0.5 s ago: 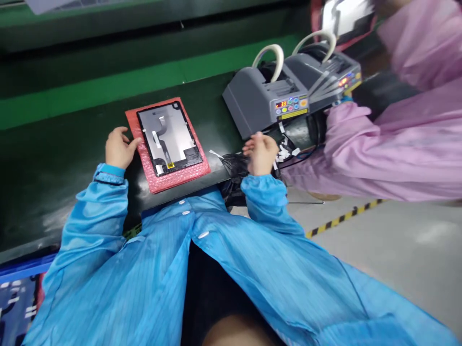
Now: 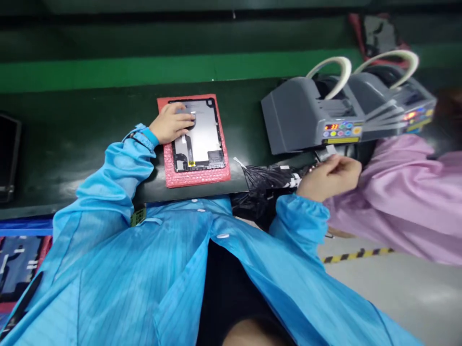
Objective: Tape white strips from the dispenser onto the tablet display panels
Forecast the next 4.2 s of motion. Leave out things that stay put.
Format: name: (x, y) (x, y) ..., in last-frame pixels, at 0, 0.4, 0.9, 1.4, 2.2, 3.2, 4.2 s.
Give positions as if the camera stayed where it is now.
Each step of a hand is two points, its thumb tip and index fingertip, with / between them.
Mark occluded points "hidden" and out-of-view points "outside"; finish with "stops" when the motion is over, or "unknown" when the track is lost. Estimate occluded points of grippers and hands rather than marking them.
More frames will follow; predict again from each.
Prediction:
white tape strip: (331, 150) (199, 119) (192, 120) stops
white tape strip: hidden hidden hidden hidden (331, 151) (264, 117) (234, 115)
white tape strip: hidden hidden hidden hidden hidden (241, 143) (219, 134)
left hand: (191, 134)/(192, 128) (192, 142)/(190, 132) (191, 142)/(194, 132) (190, 137)/(195, 121) (193, 118)/(189, 110) (245, 140)/(232, 141) (216, 131)/(208, 136)
right hand: (283, 152)/(279, 151) (198, 116)/(203, 119) (195, 120)/(197, 123) (241, 121)/(245, 137) (338, 154)/(329, 159) (245, 139)/(267, 128) (221, 134)/(234, 120)

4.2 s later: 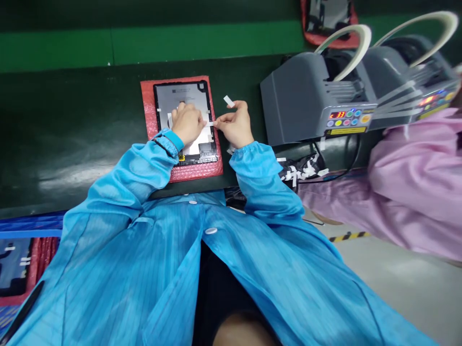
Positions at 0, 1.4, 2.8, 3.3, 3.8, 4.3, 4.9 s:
tablet display panel: (329, 13) (329, 13) (329, 13) outside outside (187, 118) (181, 126)
pink bubble wrap sleeve: (329, 19) (329, 19) (329, 19) (263, 9) (215, 2) (180, 125) (178, 132)
white tape strip: (229, 101) (209, 118) hidden (217, 129) (217, 129) hidden hidden
left hand: (207, 120)/(199, 126) (202, 115)/(199, 120) (184, 93)/(178, 96) (130, 72)/(132, 81) (136, 56)/(141, 62) (174, 117)/(176, 118) (147, 115)/(150, 125)
right hand: (213, 124)/(227, 107) (213, 114)/(217, 119) (231, 84)/(226, 81) unknown

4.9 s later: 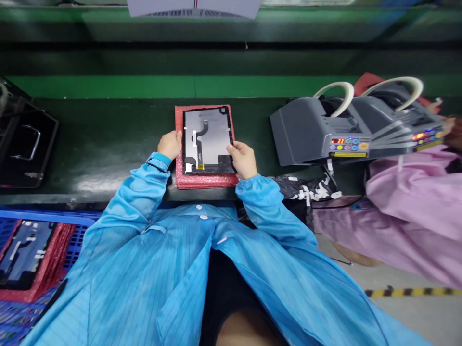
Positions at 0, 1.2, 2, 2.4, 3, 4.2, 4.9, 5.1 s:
white tape strip: hidden (260, 137) (206, 127) (208, 129) (208, 129) (208, 129) hidden hidden
white tape strip: hidden hidden hidden hidden (350, 163) (290, 128) (253, 123) (245, 127)
white tape strip: hidden hidden hidden hidden hidden (260, 150) (234, 142) (229, 145)
left hand: (178, 132)/(178, 140) (200, 138)/(204, 137) (200, 142)/(207, 133) (199, 142)/(205, 132) (184, 107)/(183, 106) (260, 145)/(246, 144) (228, 140)/(222, 144) (225, 142)/(220, 146)
right hand: (226, 142)/(224, 144) (265, 140)/(263, 150) (208, 129)/(210, 134) (237, 129)/(241, 138) (361, 161)/(343, 173) (261, 150)/(283, 139) (233, 140)/(248, 132) (228, 143)/(243, 134)

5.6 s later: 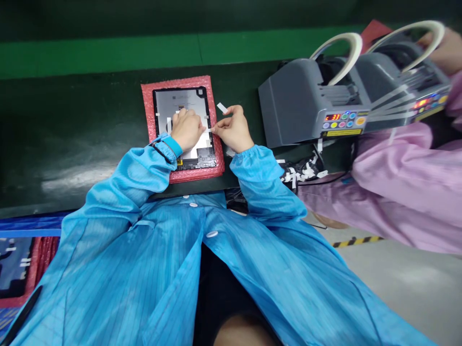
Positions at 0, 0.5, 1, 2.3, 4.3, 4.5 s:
tablet display panel: (185, 129) (185, 129) (185, 129) (185, 129) outside outside
pink bubble wrap sleeve: (183, 130) (183, 130) (183, 130) (183, 130) outside outside
white tape strip: (222, 108) (218, 116) (211, 120) (207, 122) (3, 228) (20, 287)
white tape strip: (209, 131) (209, 131) (209, 131) (209, 131) outside (17, 297)
left hand: (205, 127)/(199, 131) (202, 113)/(200, 115) (203, 118)/(200, 123) (204, 123)/(194, 122) outside outside
right hand: (205, 126)/(218, 112) (218, 113)/(222, 122) (212, 115)/(219, 122) (213, 132)/(204, 132) unknown

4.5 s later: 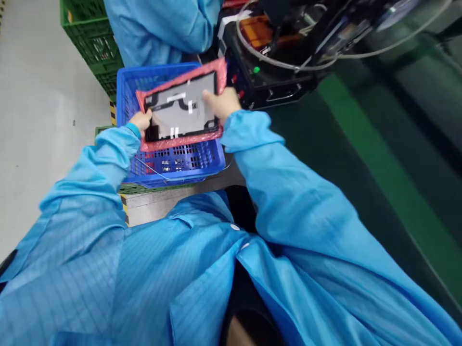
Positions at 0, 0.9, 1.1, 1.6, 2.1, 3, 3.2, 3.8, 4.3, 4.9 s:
tablet display panel: (182, 108) (185, 155) (185, 155) (185, 155) (185, 155) (185, 155) (185, 155) (185, 155) hidden hidden
pink bubble wrap sleeve: (182, 109) (186, 157) (186, 157) (186, 157) (186, 157) (186, 157) (186, 157) (186, 157) hidden hidden
tablet display panel: outside outside outside outside outside outside (408, 283) (371, 274) stops
pink bubble wrap sleeve: hidden hidden hidden hidden outside outside outside (390, 282) (380, 276) (380, 276)
left hand: (151, 103)/(152, 111) (175, 127)/(173, 125) (264, 129)/(269, 108) (387, 244)/(377, 239) (392, 244)/(376, 240) (390, 249)/(403, 252) (355, 264)/(360, 256) (301, 244)/(312, 230) (304, 245)/(313, 239) (299, 242)/(302, 239)

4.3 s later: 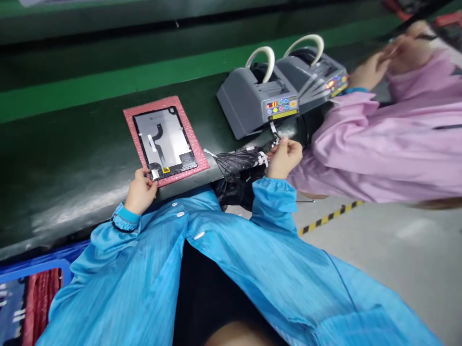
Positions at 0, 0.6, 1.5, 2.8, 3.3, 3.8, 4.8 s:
white tape strip: (274, 128) (278, 128) (163, 130) (161, 126) (161, 126) (161, 126) hidden
white tape strip: hidden hidden hidden (279, 123) (300, 120) (254, 115) (196, 120)
white tape strip: hidden hidden hidden hidden (278, 124) (229, 135) (188, 140)
left hand: (155, 182)/(151, 172) (152, 187)/(153, 178) (165, 148)/(164, 140) (150, 135)/(158, 114) (148, 137)/(154, 113) (203, 140)/(199, 134) (186, 137)/(179, 143)
right hand: (283, 139)/(278, 144) (284, 134)/(283, 141) (166, 128)/(167, 132) (284, 121)/(280, 130) (292, 120)/(293, 128) (233, 136)/(253, 125) (186, 134)/(196, 124)

